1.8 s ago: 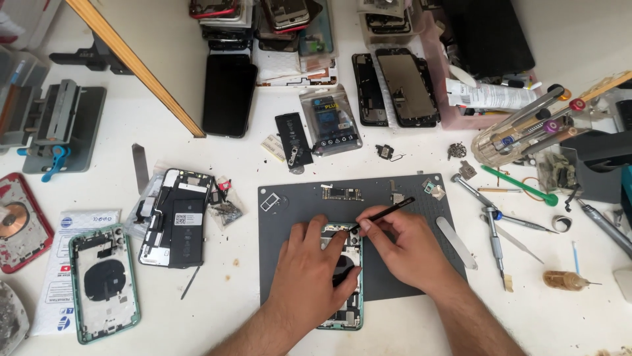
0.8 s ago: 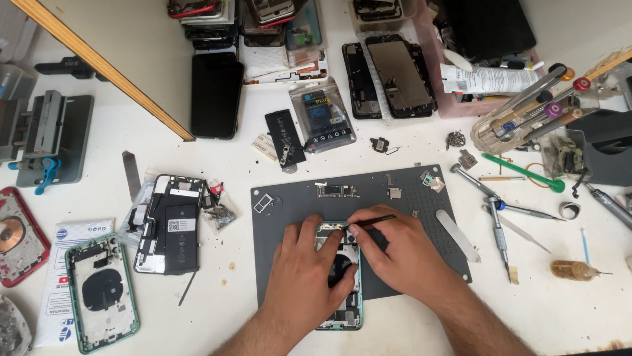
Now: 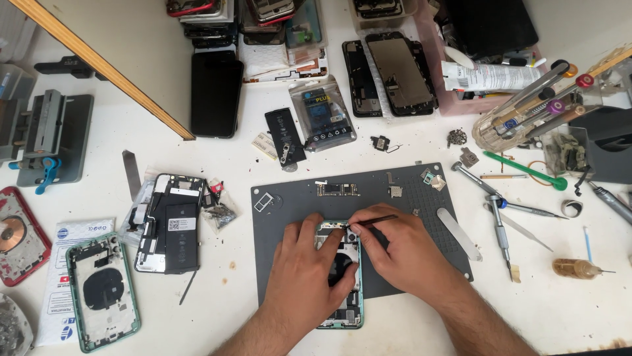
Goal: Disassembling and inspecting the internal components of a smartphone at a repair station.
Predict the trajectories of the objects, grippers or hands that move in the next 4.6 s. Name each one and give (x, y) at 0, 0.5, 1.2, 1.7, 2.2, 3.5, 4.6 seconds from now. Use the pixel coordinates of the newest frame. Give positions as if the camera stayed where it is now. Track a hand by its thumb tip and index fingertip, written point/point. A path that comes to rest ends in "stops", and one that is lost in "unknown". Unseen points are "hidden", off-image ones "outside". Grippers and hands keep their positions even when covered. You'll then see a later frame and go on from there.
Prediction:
black spudger stick: (372, 221) (371, 222) (372, 222) (372, 222) (373, 221) (379, 216) (398, 203)
left hand: (353, 264)/(339, 229) (352, 264)/(339, 229) (353, 265)/(339, 229) (353, 263)/(339, 230) (354, 264)/(339, 228) (354, 259)/(340, 227) (371, 277)/(340, 233)
right hand: (356, 226)/(350, 224) (356, 227)/(351, 226) (356, 228)/(351, 225) (357, 227)/(350, 225) (357, 226)/(352, 223) (360, 223)/(356, 221) (378, 207)/(373, 200)

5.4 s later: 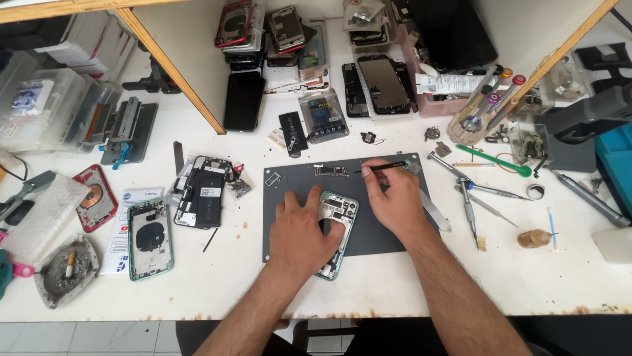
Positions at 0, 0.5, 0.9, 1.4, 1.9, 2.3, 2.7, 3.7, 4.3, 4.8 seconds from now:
mint green phone housing with internal parts: (333, 235) (333, 233) (331, 233) (295, 215) (293, 226) (295, 246) (301, 255) (311, 204) (309, 204) (315, 203)
black spudger stick: (382, 167) (381, 167) (381, 168) (382, 166) (380, 167) (380, 168) (379, 168) (376, 170) (385, 169) (380, 195)
left hand: (331, 226)/(317, 191) (354, 237)/(340, 205) (351, 234)/(341, 206) (290, 206)/(317, 172) (282, 207)/(329, 182) (277, 226)/(334, 209) (284, 237)/(345, 218) (332, 224)/(332, 191) (330, 218)/(328, 189) (331, 216)/(331, 190)
right hand: (368, 169)/(363, 167) (368, 170)/(363, 168) (367, 170)/(363, 169) (368, 169)/(364, 169) (365, 171)/(362, 172) (365, 171)/(362, 172) (365, 171)/(360, 172) (363, 173)/(359, 174) (365, 170)/(357, 166) (354, 192)/(344, 179)

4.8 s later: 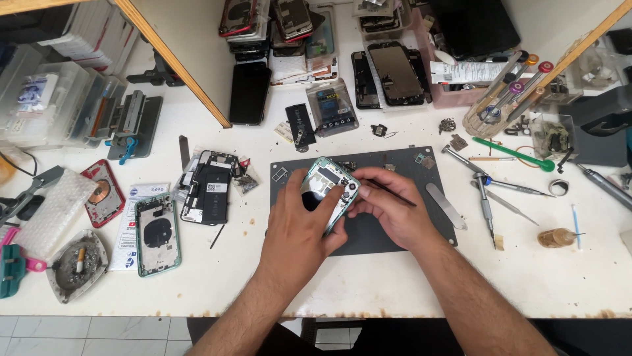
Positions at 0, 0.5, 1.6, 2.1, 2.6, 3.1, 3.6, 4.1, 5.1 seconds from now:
mint green phone housing with internal parts: (322, 201) (321, 202) (320, 202) (338, 226) (331, 213) (332, 212) (319, 214) (320, 219) (325, 221)
black spudger stick: (390, 192) (391, 193) (387, 191) (387, 185) (376, 183) (374, 183) (374, 181) (453, 135) (460, 192)
left hand: (338, 215)/(339, 188) (339, 217)/(338, 186) (337, 215)/(337, 183) (315, 192)/(326, 187) (302, 187)/(314, 180) (304, 186)/(314, 181) (295, 185)/(303, 174) (300, 189)/(311, 180) (347, 218)/(306, 178)
right hand: (362, 189)/(352, 175) (358, 192)/(350, 176) (357, 190)/(348, 176) (359, 181)/(356, 172) (354, 189)/(350, 173) (353, 192)/(350, 173) (362, 175)/(353, 162) (443, 144)/(444, 163) (501, 200)/(507, 190)

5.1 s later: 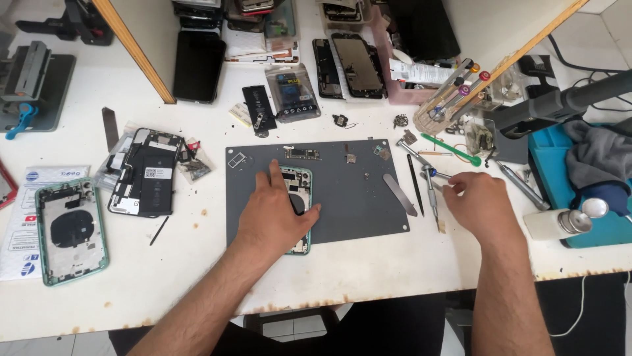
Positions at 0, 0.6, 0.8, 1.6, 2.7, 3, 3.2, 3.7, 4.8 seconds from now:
mint green phone housing with internal parts: (292, 211) (293, 210) (293, 207) (291, 197) stops
silver precision screwdriver with blue cap: (452, 179) (451, 178) (451, 176) (427, 173) (366, 190) (367, 189) (369, 190) (405, 181) (405, 172)
left hand: (316, 207)/(272, 165) (314, 212)/(273, 167) (311, 214)/(282, 164) (298, 216)/(320, 170) (304, 207)/(317, 171) (307, 208)/(318, 173) (308, 208)/(320, 175) stops
right hand: (449, 190)/(452, 182) (454, 184)/(453, 170) (452, 181)/(446, 172) (415, 181)/(432, 162) (351, 204)/(388, 163) (352, 204)/(393, 163) (353, 205)/(393, 165) (384, 193)/(428, 162) (391, 183)/(421, 151)

